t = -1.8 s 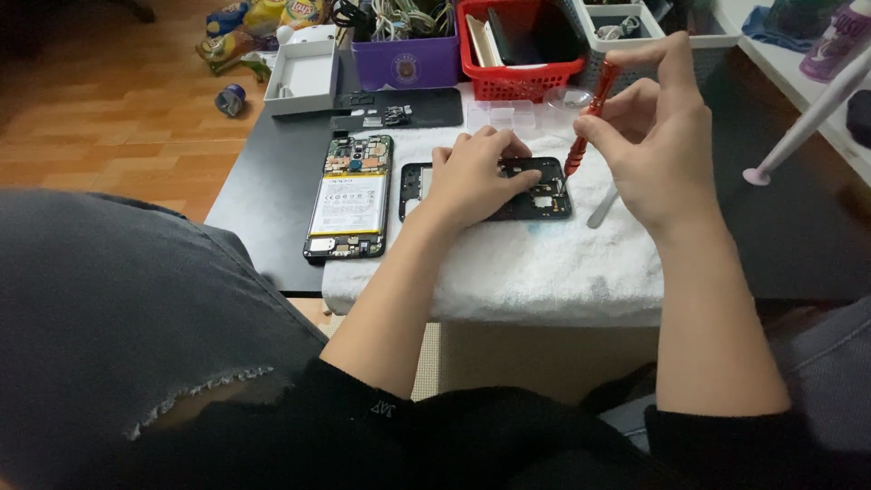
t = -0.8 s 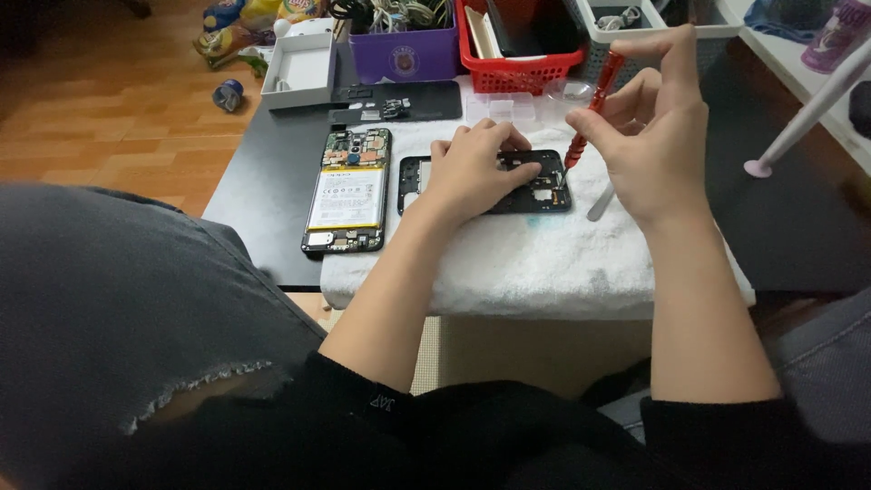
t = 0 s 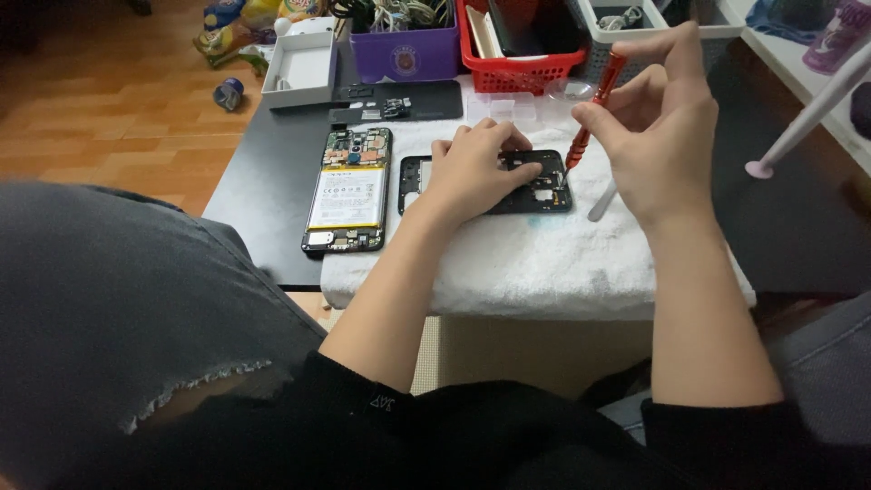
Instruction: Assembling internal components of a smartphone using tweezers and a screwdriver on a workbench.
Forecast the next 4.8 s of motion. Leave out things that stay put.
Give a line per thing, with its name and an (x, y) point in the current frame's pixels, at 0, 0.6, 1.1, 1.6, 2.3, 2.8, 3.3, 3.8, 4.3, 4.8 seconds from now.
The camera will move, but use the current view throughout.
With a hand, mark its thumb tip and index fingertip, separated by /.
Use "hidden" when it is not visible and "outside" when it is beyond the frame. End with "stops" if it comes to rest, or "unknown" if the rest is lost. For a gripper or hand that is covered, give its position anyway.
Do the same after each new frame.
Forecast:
right hand: (571, 107)/(616, 61) (582, 110)/(604, 57) (568, 104)/(618, 46) (585, 113)/(609, 57) (573, 114)/(612, 53) (563, 111)/(610, 53) (563, 105)/(608, 52) (571, 103)/(622, 48) (578, 120)/(605, 51) (571, 126)/(602, 56)

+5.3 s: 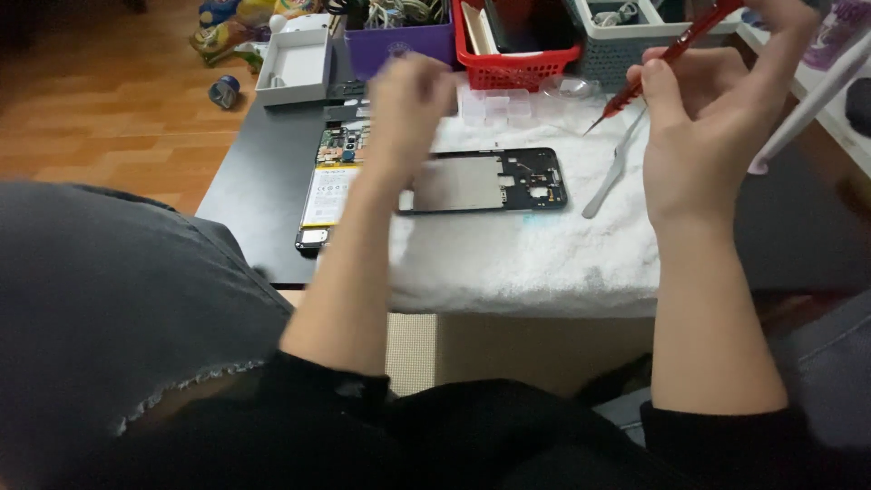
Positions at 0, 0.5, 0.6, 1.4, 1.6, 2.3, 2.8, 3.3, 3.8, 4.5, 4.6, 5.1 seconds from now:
red precision screwdriver: (660, 61) (668, 62) (665, 64) (663, 68) (661, 70) (658, 72) (659, 73) (659, 70) (664, 67) (660, 72) (659, 73) (631, 109)
left hand: (460, 88)/(456, 80) (411, 97)/(397, 95) (405, 98)/(397, 98) (391, 68)/(395, 86) (408, 97)/(410, 79) (413, 108)/(414, 117) (402, 102)/(406, 117) (411, 109)/(413, 124) (536, 168)/(525, 172) (549, 169)/(539, 187) (527, 154)/(541, 160) (548, 171)/(547, 175)
right hand: (656, 49)/outside (659, 54)/(729, 5) (653, 57)/(728, 6) (652, 61)/(720, 7) (649, 64)/(718, 9) (650, 69)/(719, 14) (652, 69)/(719, 12) (653, 66)/(723, 6) (656, 64)/(727, 6) (650, 65)/(715, 15) (650, 68)/(714, 14) (620, 107)/(650, 35)

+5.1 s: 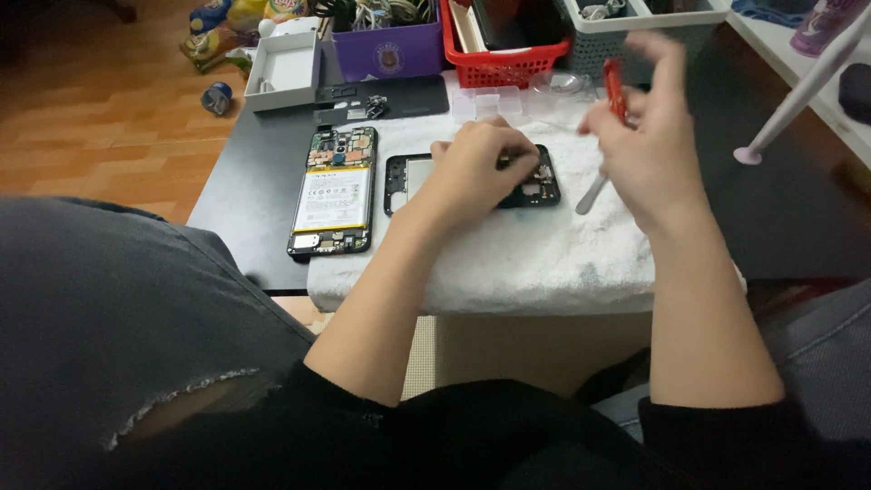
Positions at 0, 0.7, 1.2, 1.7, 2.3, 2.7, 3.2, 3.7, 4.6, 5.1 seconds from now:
red precision screwdriver: (616, 103) (565, 149) (560, 151) (557, 140) (543, 145) (582, 108) (663, 73) (683, 89) (666, 161) (642, 198)
left hand: (537, 167)/(537, 172) (501, 151)/(510, 148) (501, 155)/(511, 150) (502, 157)/(510, 149) (506, 156)/(515, 164) (501, 146)/(508, 149) (465, 130)/(476, 148) (484, 141)/(484, 148) (479, 124)/(459, 128) (475, 75)/(477, 100)
right hand: (606, 102)/(633, 27) (545, 168)/(544, 168) (537, 172)/(540, 166) (523, 174)/(538, 163) (536, 161)/(553, 178) (560, 122)/(568, 121) (684, 23)/(635, 49) (719, 36)/(669, 64) (666, 122)/(683, 150) (638, 158)/(602, 104)

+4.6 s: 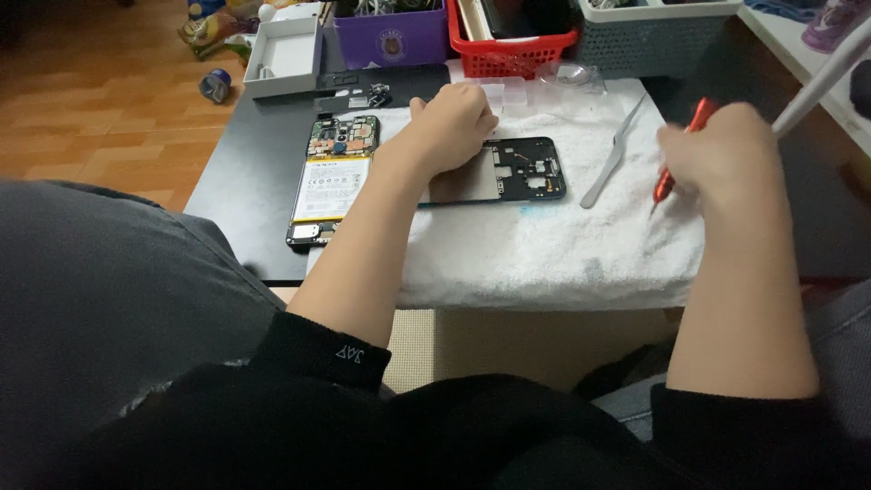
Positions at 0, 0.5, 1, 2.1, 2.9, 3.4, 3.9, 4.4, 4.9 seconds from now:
red precision screwdriver: (679, 152) (657, 188) (657, 188) (657, 188) (654, 9) (649, 20) (632, 39) (611, 51) (594, 69)
left hand: (483, 115)/(463, 118) (481, 62)/(482, 89) (492, 41)/(505, 61) (499, 52)/(518, 76) (549, 84)/(556, 97) (555, 89)/(560, 115) (572, 114)/(553, 149) (542, 96)/(553, 136) (533, 80)/(542, 165)
right hand: (675, 115)/(691, 144) (646, 151)/(611, 95) (648, 157)/(594, 160) (650, 141)/(677, 157) outside outside outside (628, 19)/outside (587, 62)/(587, 41)

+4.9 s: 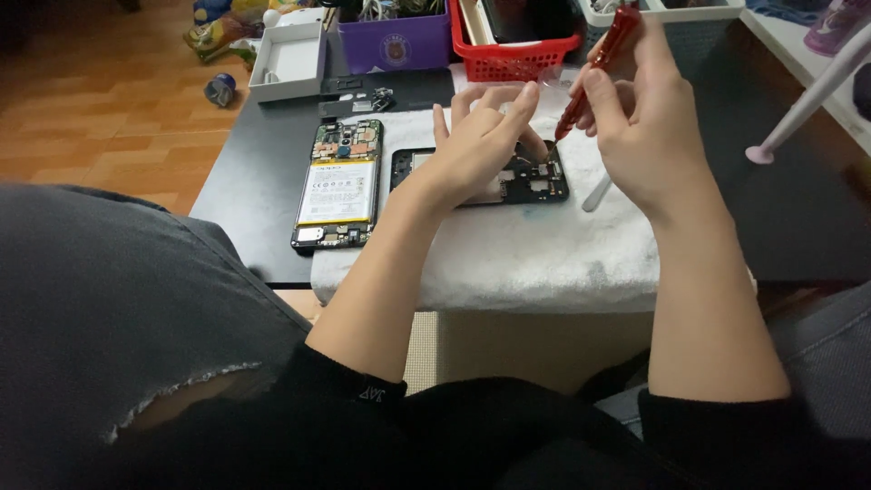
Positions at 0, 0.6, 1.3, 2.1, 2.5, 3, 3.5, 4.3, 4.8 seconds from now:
red precision screwdriver: (595, 76) (587, 89) (584, 92) (568, 87) (564, 87) (568, 89) (562, 84) (576, 90) (566, 87)
left hand: (535, 86)/(545, 169) (541, 95)/(546, 178) (523, 98)/(532, 170) (542, 218)/(532, 142) stops
right hand: (588, 68)/(589, 47) (579, 86)/(577, 72) (577, 93)/(575, 73) (536, 95)/(590, 39) (579, 62)/(580, 22) (552, 72)/(581, 30) (564, 78)/(577, 20) (543, 78)/(595, 30) (555, 95)/(582, 22)

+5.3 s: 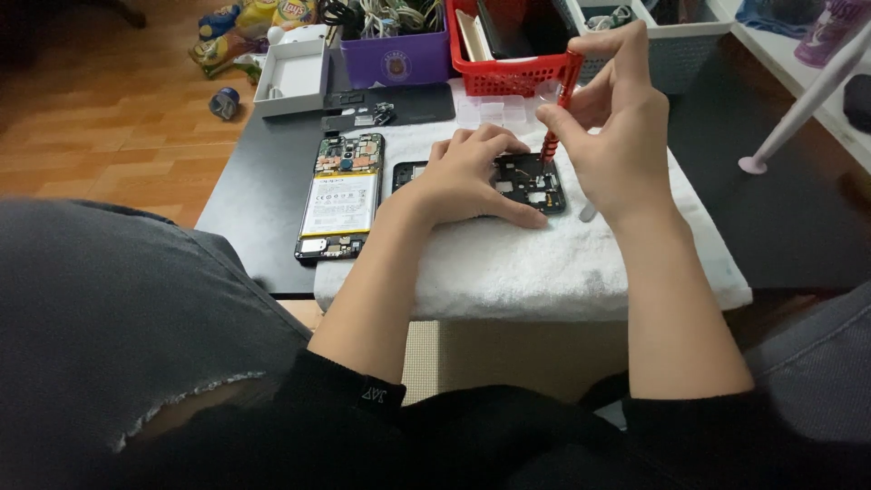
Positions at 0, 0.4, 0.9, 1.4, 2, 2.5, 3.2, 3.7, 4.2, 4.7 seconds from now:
right hand: (536, 108)/(574, 50) (548, 91)/(584, 42) (556, 108)/(574, 51) (528, 106)/(576, 49) (562, 104)/(579, 47) (542, 100)/(579, 42) (547, 108)/(576, 44) (540, 105)/(570, 47) (534, 103)/(574, 40) (547, 119)/(567, 46)

